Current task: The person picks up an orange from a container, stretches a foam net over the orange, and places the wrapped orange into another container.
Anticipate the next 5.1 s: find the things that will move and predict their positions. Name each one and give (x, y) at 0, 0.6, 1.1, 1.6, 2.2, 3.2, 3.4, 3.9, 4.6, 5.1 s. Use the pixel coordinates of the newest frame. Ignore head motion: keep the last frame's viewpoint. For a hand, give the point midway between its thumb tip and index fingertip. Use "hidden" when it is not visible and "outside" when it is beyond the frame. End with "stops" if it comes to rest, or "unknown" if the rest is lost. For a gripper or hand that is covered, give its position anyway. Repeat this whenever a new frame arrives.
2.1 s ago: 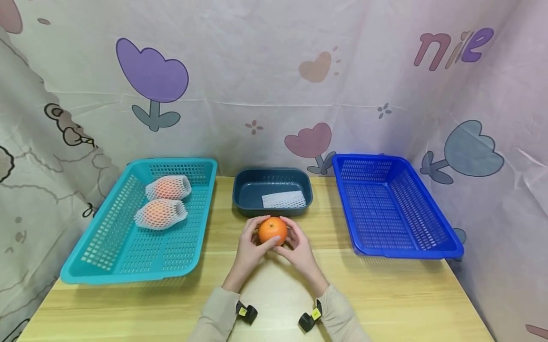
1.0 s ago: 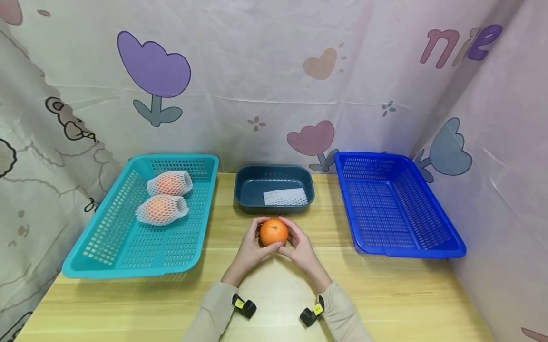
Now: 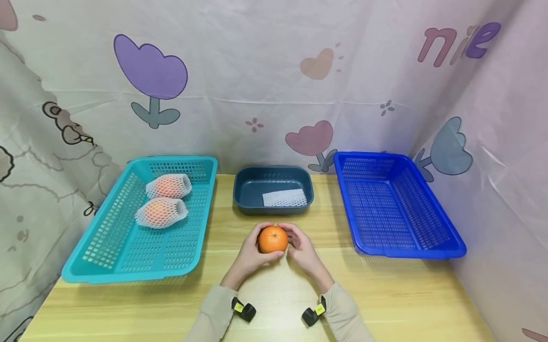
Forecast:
white foam net sleeve: (284, 199) (284, 199) (284, 199) (282, 199) (283, 199) (277, 177) (276, 187) (267, 226) (276, 252) (272, 247)
left hand: (272, 241) (273, 244) (273, 243) (273, 242) (273, 242) (267, 233) (256, 226) (263, 222) (268, 229) (267, 233)
right hand: (279, 239) (286, 209) (288, 186) (284, 195) (288, 194) (291, 182) (289, 194) (278, 224) (270, 237) (278, 234)

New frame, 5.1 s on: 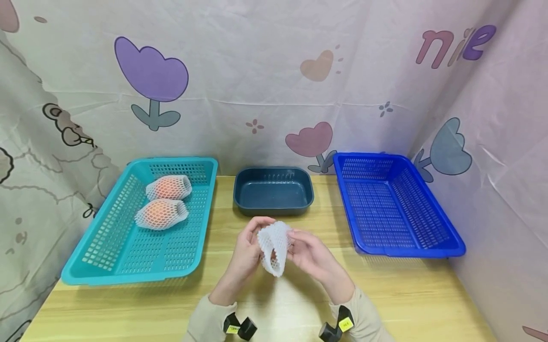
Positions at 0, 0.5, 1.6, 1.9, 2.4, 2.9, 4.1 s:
left hand: (268, 233) (266, 227) (253, 226) (256, 228) (255, 228) (255, 231) (276, 242)
right hand: (279, 234) (289, 225) (285, 226) (284, 229) stops

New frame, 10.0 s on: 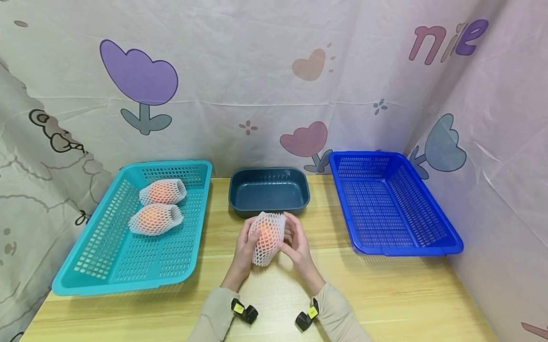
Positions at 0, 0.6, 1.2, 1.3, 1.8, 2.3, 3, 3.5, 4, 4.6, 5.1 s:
orange: (266, 236) (269, 238) (276, 226) (276, 227) (275, 229) (273, 229) (273, 230) (274, 231) (275, 230) (277, 211) (276, 211)
white foam net sleeve: (267, 237) (269, 240) (277, 227) (277, 228) (275, 229) (274, 230) (274, 231) (274, 232) (276, 231) (278, 212) (277, 212)
left hand: (255, 225) (256, 227) (262, 229) (261, 229) (257, 228) (260, 227) (263, 233) (265, 233) (266, 231) (265, 210) (266, 218)
right hand: (276, 229) (272, 235) (281, 228) (280, 229) (278, 230) (273, 231) (278, 229) (277, 230) (279, 228) (285, 212) (285, 207)

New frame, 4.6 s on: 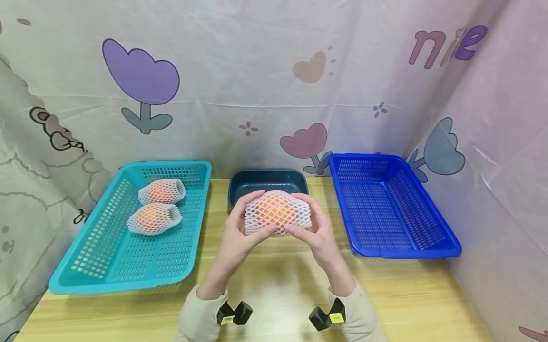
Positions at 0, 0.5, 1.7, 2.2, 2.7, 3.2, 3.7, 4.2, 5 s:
left hand: (264, 211) (265, 218) (264, 214) (265, 222) (263, 210) (265, 214) (264, 220) (268, 217) (264, 214)

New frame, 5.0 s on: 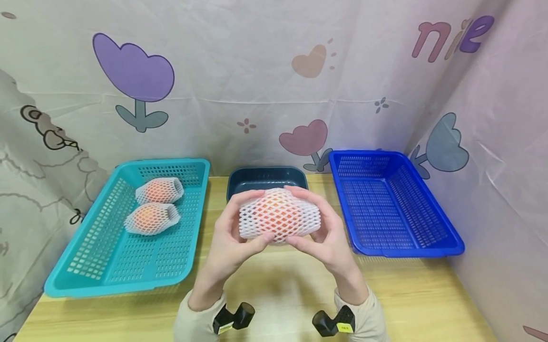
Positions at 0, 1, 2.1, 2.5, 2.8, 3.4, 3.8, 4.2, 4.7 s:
orange: (277, 215) (278, 209) (278, 215) (281, 216) (278, 212) (276, 213) (273, 210) (274, 206) (275, 198)
white foam net sleeve: (279, 216) (279, 210) (280, 216) (281, 217) (280, 213) (278, 213) (273, 210) (270, 205) (275, 199)
left hand: (262, 214) (266, 209) (267, 225) (267, 225) (264, 215) (265, 217) (265, 216) (262, 207) (256, 197)
right hand: (285, 213) (286, 210) (290, 208) (287, 211) (285, 213) (282, 219) (281, 210) (277, 206) (284, 198)

